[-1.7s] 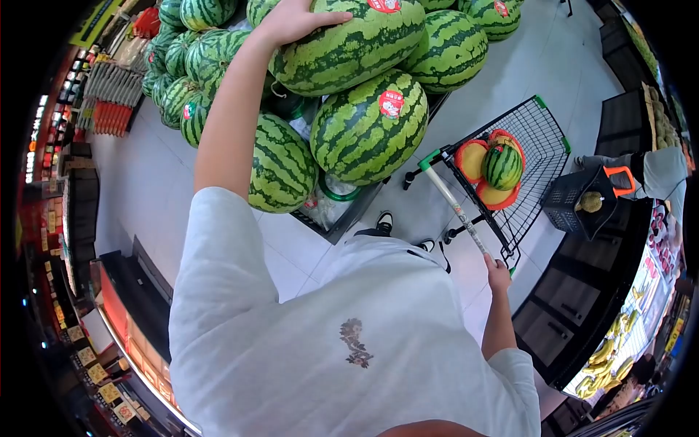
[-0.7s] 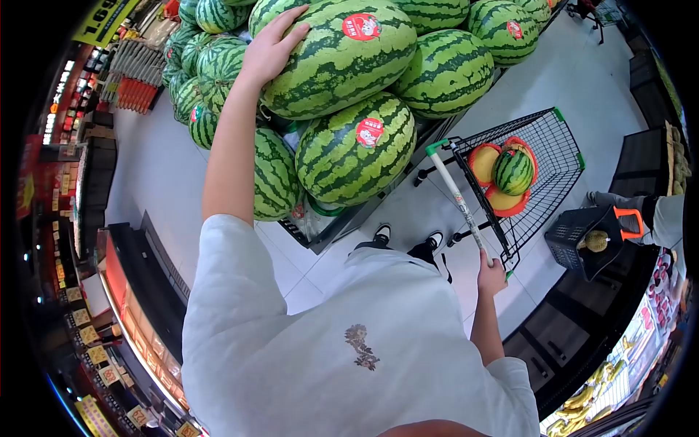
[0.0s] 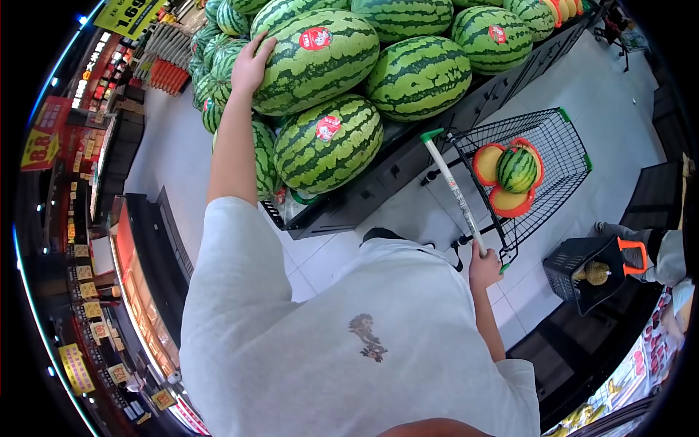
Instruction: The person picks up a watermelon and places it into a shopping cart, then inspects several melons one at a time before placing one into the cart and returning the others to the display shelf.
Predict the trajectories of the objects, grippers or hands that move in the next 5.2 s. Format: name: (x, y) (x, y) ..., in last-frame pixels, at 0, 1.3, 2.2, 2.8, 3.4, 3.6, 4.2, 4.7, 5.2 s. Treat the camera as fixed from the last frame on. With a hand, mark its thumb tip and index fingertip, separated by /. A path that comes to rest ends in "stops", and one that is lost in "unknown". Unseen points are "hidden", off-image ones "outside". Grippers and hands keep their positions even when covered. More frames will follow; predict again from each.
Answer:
black wire shopping cart with green trim: (516, 181) (532, 162) (535, 161) (530, 159) (530, 158) (528, 159) (529, 159) (528, 159) (530, 145)
left hand: (273, 41)/(266, 31) (294, 78)/(263, 48) (290, 86)/(265, 48) (300, 82)/(263, 54) (268, 67)/(263, 55) (266, 65)/(264, 53) (233, 84)/(242, 73) (399, 140)/(396, 136) (485, 179)/(486, 165)
right hand: (473, 243)/(483, 256) (498, 243)/(517, 235) (500, 244)/(521, 237) (498, 243)/(518, 236) (497, 241)/(517, 236) (495, 241)/(514, 236) (496, 240)/(516, 235) (492, 234)/(512, 227) (503, 227)/(508, 225)

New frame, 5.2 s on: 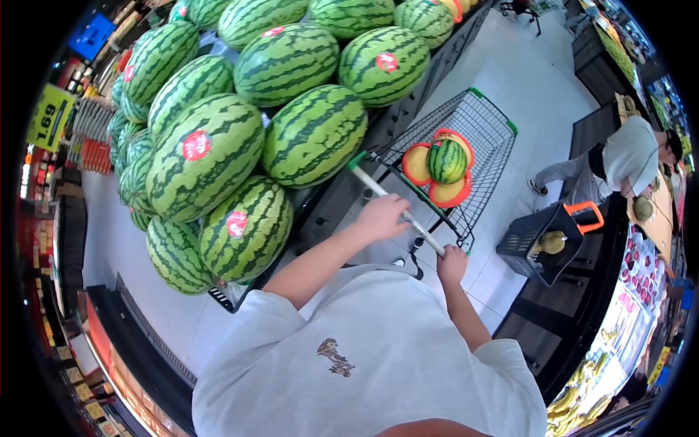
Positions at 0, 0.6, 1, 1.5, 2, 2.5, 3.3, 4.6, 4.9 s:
black wire shopping cart with green trim: (448, 169) (469, 148) (481, 126) (498, 101) (506, 82) (512, 65) (509, 47) (523, 44) (523, 44)
left hand: (405, 226)/(403, 211) (410, 208)/(408, 195) (434, 176)/(433, 165) (453, 136)/(456, 125) (470, 113)/(470, 101) (481, 90)/(481, 81) (485, 59)/(484, 54) (506, 54)/(504, 48) (507, 50)/(504, 46)
right hand: (440, 255)/(444, 251) (479, 244)/(479, 243) (496, 218)/(495, 217) (512, 184)/(511, 185) (524, 154)/(523, 155) (532, 126)/(531, 127) (529, 96)/(531, 98) (541, 82)/(542, 89) (539, 82)/(540, 88)

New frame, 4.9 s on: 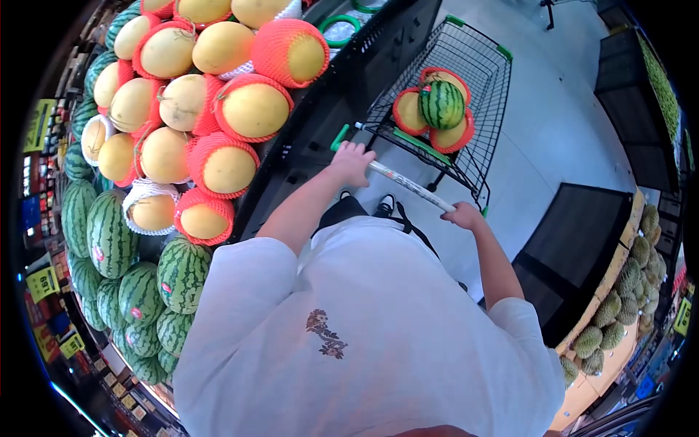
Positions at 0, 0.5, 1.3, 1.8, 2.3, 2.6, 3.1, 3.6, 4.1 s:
black wire shopping cart with green trim: (442, 107) (458, 118) (478, 129) (477, 110) (468, 98) (466, 100) (466, 106) (464, 111) (464, 111)
small round striped watermelon: (441, 105) (441, 105) (441, 105) (441, 105) (441, 105) (441, 105) (441, 105) (441, 105) (468, 96)
left hand: (364, 185)/(370, 159) (378, 190)/(373, 179) (389, 176)/(389, 173) (403, 166)/(403, 152) (413, 157)/(410, 137) (416, 155)/(412, 135) (421, 151)/(413, 138) (459, 90)/(453, 90) (456, 73)/(450, 87)
right hand: (440, 218)/(448, 215) (452, 233)/(460, 231) (460, 230)/(467, 231) (475, 212)/(480, 212) (484, 197)/(485, 192) (487, 195)/(488, 191) (485, 195)/(485, 194) (492, 106)/(493, 110) (488, 82)/(487, 94)

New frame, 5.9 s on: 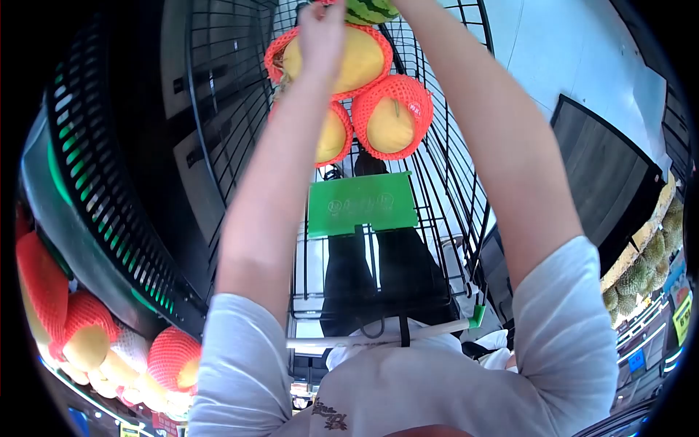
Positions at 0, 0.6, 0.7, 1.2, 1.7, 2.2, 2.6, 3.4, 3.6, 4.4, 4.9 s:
black wire shopping cart with green trim: (355, 126) (334, 208) (336, 215) (349, 172) stops
yellow melon in red foam net: (325, 132) (325, 132) (325, 132) (325, 132) (313, 137) (320, 139) (324, 139) (330, 157) (347, 162) (411, 145) (341, 285)
left hand: (350, 11)/(343, 16) (425, 343)/(448, 357) (419, 344)/(441, 355) (323, 247)/(328, 246) (298, 129)/(269, 113) (308, 125)/(278, 112) (315, 126)/(285, 111) (327, 149)/(282, 134) (348, 159)/(295, 135) (409, 112)/(406, 108) (221, 362)/(260, 315)
right hand: outside (363, 71)/(370, 63) (369, 85)/(380, 75) (352, 157)/(359, 146) (332, 151)/(335, 153) (331, 139)/(335, 147) (332, 140)/(341, 148) (347, 154)/(352, 156) (375, 165)/(372, 163) (463, 170)/(426, 157) (455, 362)/(391, 321)

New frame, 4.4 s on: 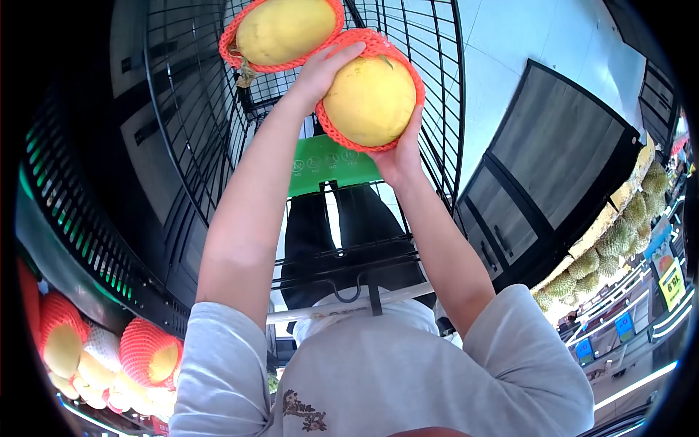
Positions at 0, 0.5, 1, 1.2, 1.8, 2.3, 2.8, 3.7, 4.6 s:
yellow melon in red foam net: (369, 94) (273, 329) hidden hidden hidden hidden hidden outside outside
left hand: (360, 47)/(359, 50) (144, 326)/(183, 261) outside outside/(260, 430) outside outside outside outside outside
right hand: (426, 108)/(385, 102) (440, 311)/(348, 263) unknown

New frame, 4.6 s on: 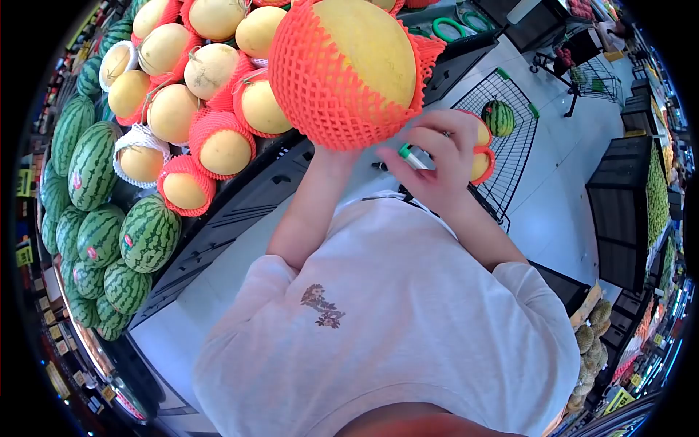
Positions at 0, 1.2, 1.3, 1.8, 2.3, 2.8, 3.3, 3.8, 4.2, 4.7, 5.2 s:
yellow melon in red foam net: (347, 68) (371, 133) (385, 135) (433, 150) (399, 144) (395, 149) (404, 153) (413, 147) (366, 169) (304, 171) (322, 103)
left hand: (313, 61)/(362, 38) (319, 134)/(351, 115) (329, 133)/(361, 116) (407, 190)/(364, 117) (346, 147)/(352, 125) (334, 142)/(323, 124) (351, 132)/(351, 127) (350, 174)/(356, 136) (299, 193)/(317, 147) (263, 192)/(294, 156) (250, 151)/(277, 109)
right hand: (381, 153)/(405, 130) (442, 150)/(453, 125) (444, 141)/(446, 119) (448, 155)/(422, 138) (403, 145)/(380, 128) (397, 134)/(372, 119) (404, 135)/(377, 120) (417, 136)/(388, 122) (368, 139)/(340, 134) (340, 122)/(337, 108) (381, 146)/(392, 67)

